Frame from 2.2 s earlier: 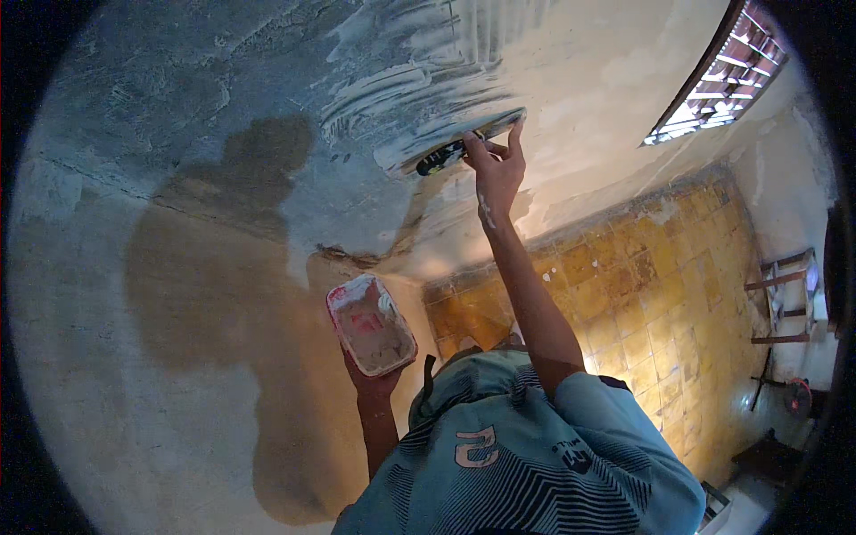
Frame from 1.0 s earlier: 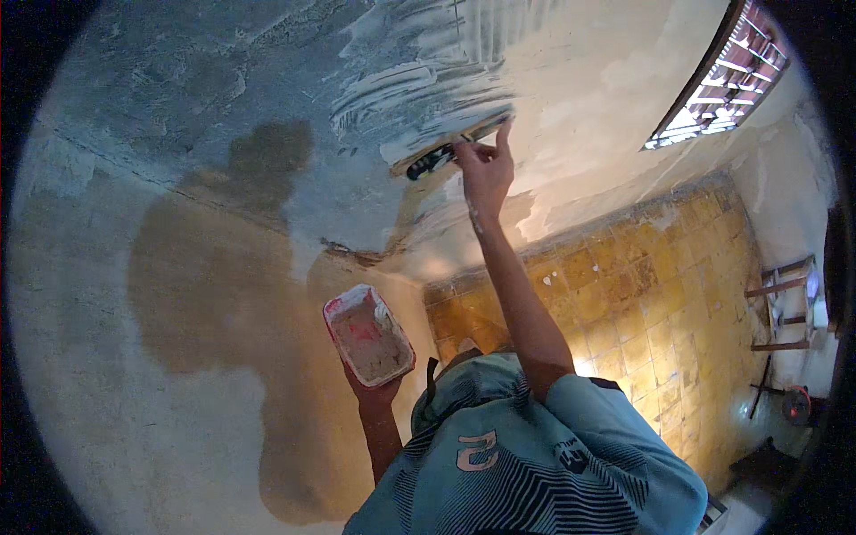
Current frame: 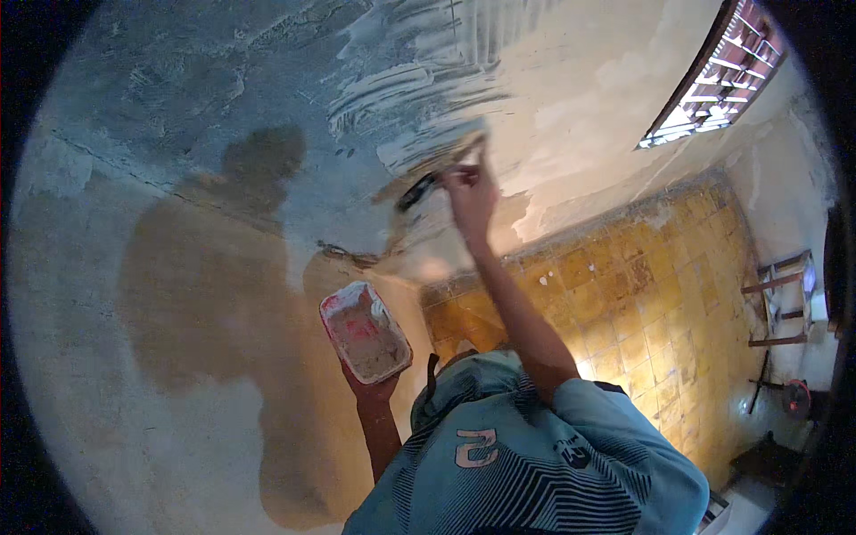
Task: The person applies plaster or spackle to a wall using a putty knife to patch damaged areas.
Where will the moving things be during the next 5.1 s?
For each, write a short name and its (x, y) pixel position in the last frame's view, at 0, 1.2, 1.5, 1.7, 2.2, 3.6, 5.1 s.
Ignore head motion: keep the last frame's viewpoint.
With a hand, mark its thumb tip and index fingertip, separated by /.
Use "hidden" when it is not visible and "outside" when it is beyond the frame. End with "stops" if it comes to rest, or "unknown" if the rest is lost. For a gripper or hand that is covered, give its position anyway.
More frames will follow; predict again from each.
red plastic plaster tub: (365, 333) (370, 331) (373, 326) (374, 325) (371, 307) (422, 276) (359, 322)
putty knife with black and yellow handle: (441, 175) (466, 187) (431, 204) (484, 143) (469, 224) (475, 269) (432, 197)
left hand: (335, 348)/(369, 322) (337, 344)/(376, 319) (340, 337)/(377, 314) (338, 339)/(372, 316) (333, 326)/(352, 296) (378, 296)/(393, 273) (322, 335)/(328, 308)
right hand: (440, 172)/(483, 143) (461, 185)/(495, 166) (434, 200)/(467, 168) (488, 135)/(525, 125) (470, 211)/(465, 189) (488, 277)/(467, 254) (424, 200)/(469, 169)

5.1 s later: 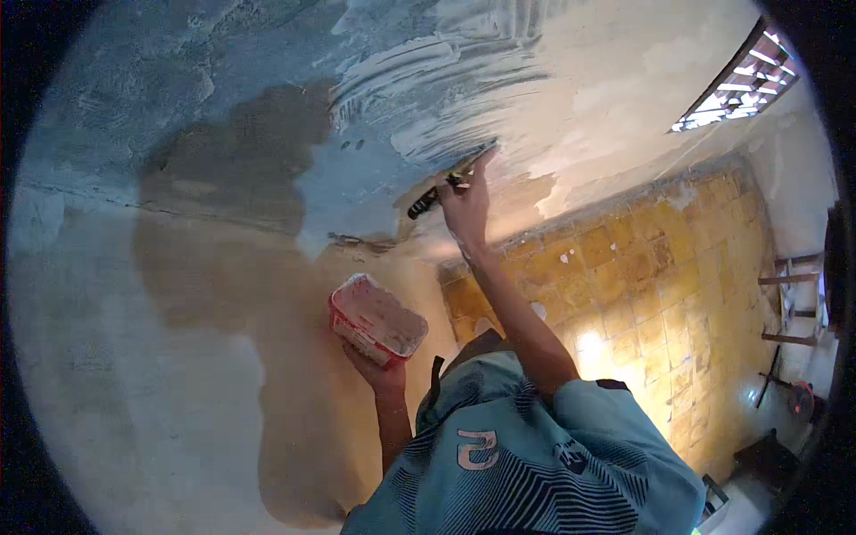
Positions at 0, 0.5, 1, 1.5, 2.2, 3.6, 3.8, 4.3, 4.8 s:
red plastic plaster tub: (376, 321) (374, 332) (378, 333) (374, 335) (373, 336) (367, 340) (365, 339) (360, 342) (369, 344)
putty knife with black and yellow handle: (452, 181) (408, 187) (451, 178) (468, 181) (451, 180) (472, 187) (432, 208) (458, 189) (473, 183)
left hand: (337, 338)/(342, 305) (336, 353)/(348, 319) (339, 354)/(351, 320) (335, 355)/(347, 322) (337, 357)/(348, 327) (330, 357)/(338, 324) (331, 359)/(338, 327) (320, 357)/(336, 321) (332, 360)/(342, 323)
right hand: (442, 184)/(493, 150) (402, 189)/(461, 159) (439, 179)/(483, 152) (458, 183)/(491, 148) (442, 183)/(484, 152) (461, 189)/(510, 162) (426, 207)/(461, 169) (451, 184)/(500, 159) (463, 185)/(504, 162)

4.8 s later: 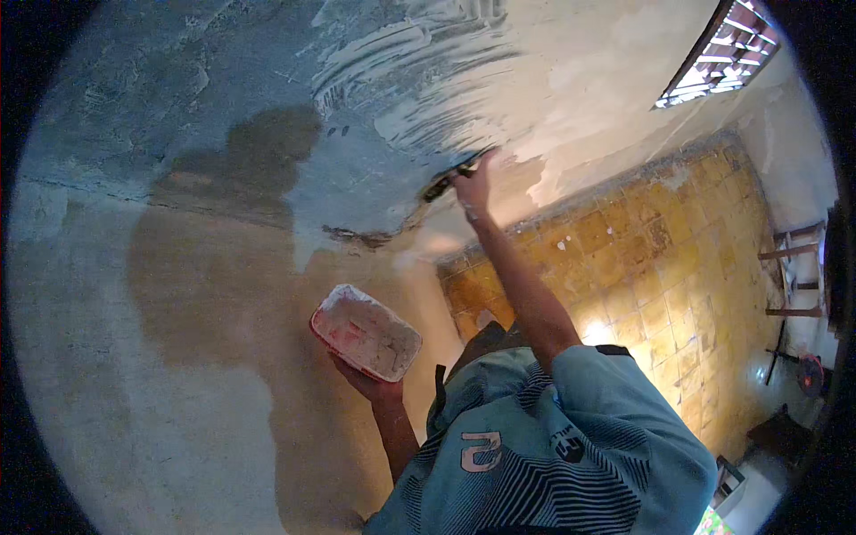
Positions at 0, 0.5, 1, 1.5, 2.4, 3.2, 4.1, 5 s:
red plastic plaster tub: (365, 334) (365, 330) (368, 328) (366, 335) (369, 329) (367, 333) (415, 239) (480, 226)
putty knife with black and yellow handle: (459, 171) (455, 168) (448, 165) (439, 159) (434, 203) (443, 182) (477, 290) (587, 178)
left hand: (329, 352)/(338, 316) (328, 346)/(339, 313) (327, 342)/(338, 311) (323, 354)/(338, 318) (328, 348)/(342, 311) (325, 348)/(344, 313) (361, 266)/(383, 227) (414, 236)/(446, 201)
right hand: (449, 174)/(488, 149) (445, 172)/(491, 143) (438, 171)/(482, 136) (429, 165)/(482, 129) (427, 205)/(465, 171) (436, 183)/(472, 153) (517, 322)/(472, 285) (610, 196)/(579, 155)

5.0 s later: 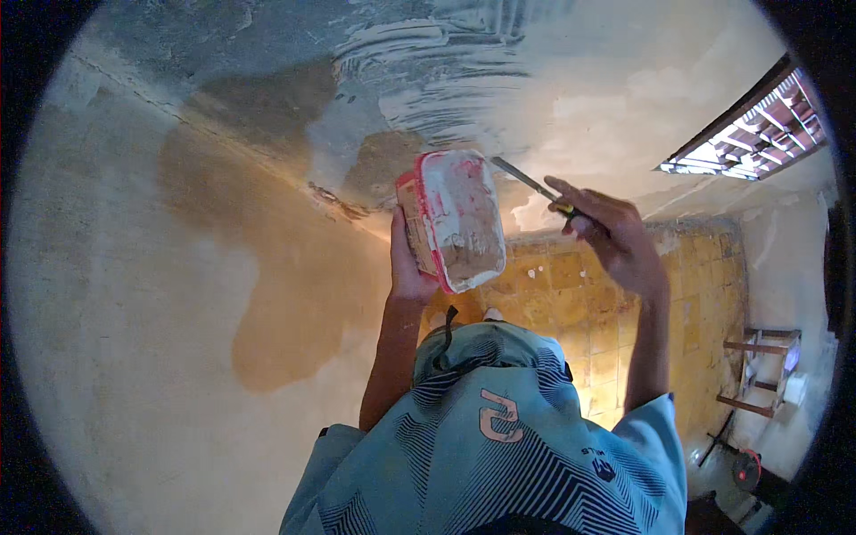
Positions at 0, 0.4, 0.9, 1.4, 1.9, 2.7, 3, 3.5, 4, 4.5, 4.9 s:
red plastic plaster tub: (451, 221) (475, 232) (496, 228) (483, 218) (469, 216) (435, 209) (436, 212) (420, 217) (371, 258) (346, 274) (340, 276)
putty knife with black and yellow handle: (554, 199) (550, 200) (542, 227) (542, 232) (525, 167) (544, 204) (547, 216) (538, 224) (480, 198) (445, 193) (407, 189)
left hand: (388, 211)/(428, 189) (428, 212)/(461, 207) (456, 208)/(487, 210) (439, 202)/(475, 202) (419, 204)/(450, 198) (378, 202)/(419, 182) (380, 198)/(415, 181) (365, 208)/(399, 194) (334, 255)/(361, 239) (311, 271)/(338, 255) (309, 275)/(333, 258)
right hand: (572, 222)/(552, 177) (577, 227)/(561, 209) (560, 262)/(566, 256) (566, 256)/(565, 242) (554, 177)/(539, 169) (559, 200)/(538, 195) (553, 214)/(531, 212) (555, 219)/(524, 216) (471, 199)/(494, 182) (441, 186)/(470, 177) (397, 187)/(423, 176)

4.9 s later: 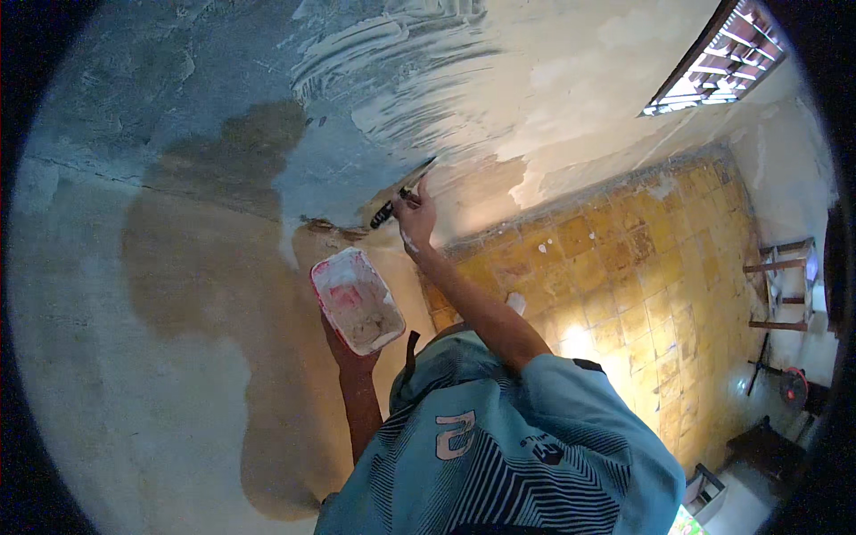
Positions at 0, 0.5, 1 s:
putty knife with black and yellow handle: (403, 195) (407, 191) (404, 234)
right hand: (392, 195)/(415, 177) (403, 192)/(432, 166) (397, 231)/(407, 202)

